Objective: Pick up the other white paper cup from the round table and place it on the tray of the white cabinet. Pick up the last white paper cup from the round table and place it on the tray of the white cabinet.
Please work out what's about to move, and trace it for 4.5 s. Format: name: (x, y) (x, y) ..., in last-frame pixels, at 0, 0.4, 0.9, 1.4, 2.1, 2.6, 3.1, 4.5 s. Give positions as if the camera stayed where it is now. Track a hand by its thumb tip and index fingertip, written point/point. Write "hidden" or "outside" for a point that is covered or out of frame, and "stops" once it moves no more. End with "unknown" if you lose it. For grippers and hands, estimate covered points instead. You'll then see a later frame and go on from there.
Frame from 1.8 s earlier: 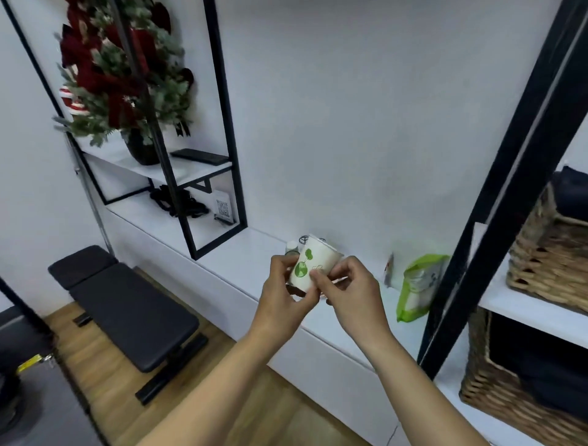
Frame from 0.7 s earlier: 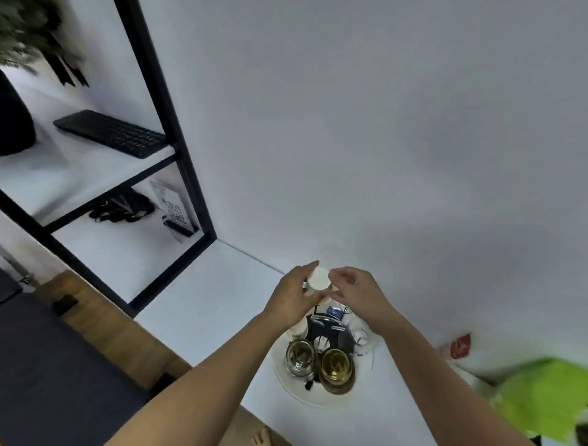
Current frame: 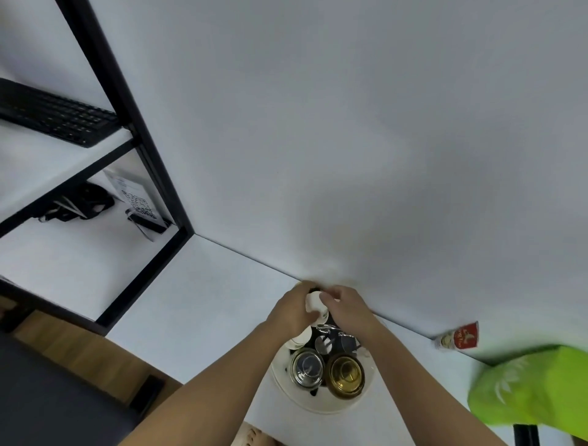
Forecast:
left hand: (318, 314)/(316, 287) (302, 238)/(290, 204) unknown
right hand: (321, 293)/(317, 293) (321, 235)/(323, 209) outside/(125, 362) unknown

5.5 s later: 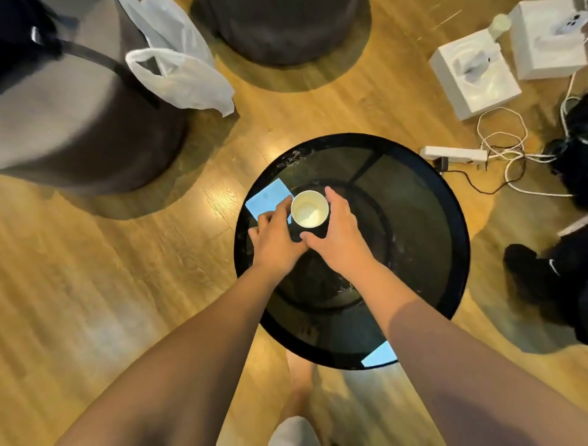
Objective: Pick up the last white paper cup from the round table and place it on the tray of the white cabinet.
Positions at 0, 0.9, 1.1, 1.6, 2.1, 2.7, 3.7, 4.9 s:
white paper cup with green print: (310, 210) outside outside hidden hidden hidden hidden hidden
left hand: (306, 236)/(289, 200) outside outside unknown
right hand: (302, 233)/(328, 187) outside outside unknown

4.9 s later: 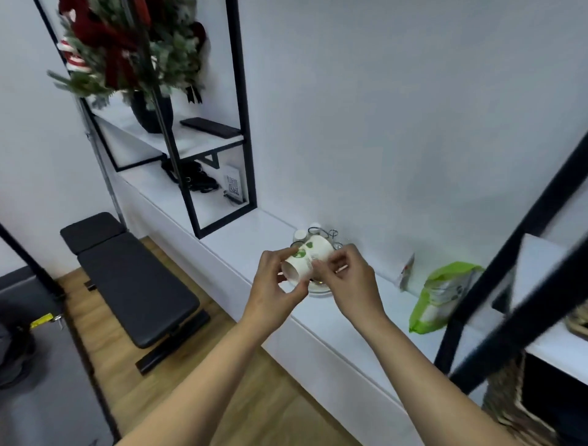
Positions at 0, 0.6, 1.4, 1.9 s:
white paper cup with green print: (308, 259) (320, 202) (332, 212) (335, 228)
left hand: (308, 279)/(299, 251) (325, 202)/(315, 190) (334, 215)/(330, 204) (334, 229)/(333, 222)
right hand: (313, 262)/(329, 265) (334, 205)/(329, 201) (338, 209)/(338, 210) (340, 225)/(340, 227)

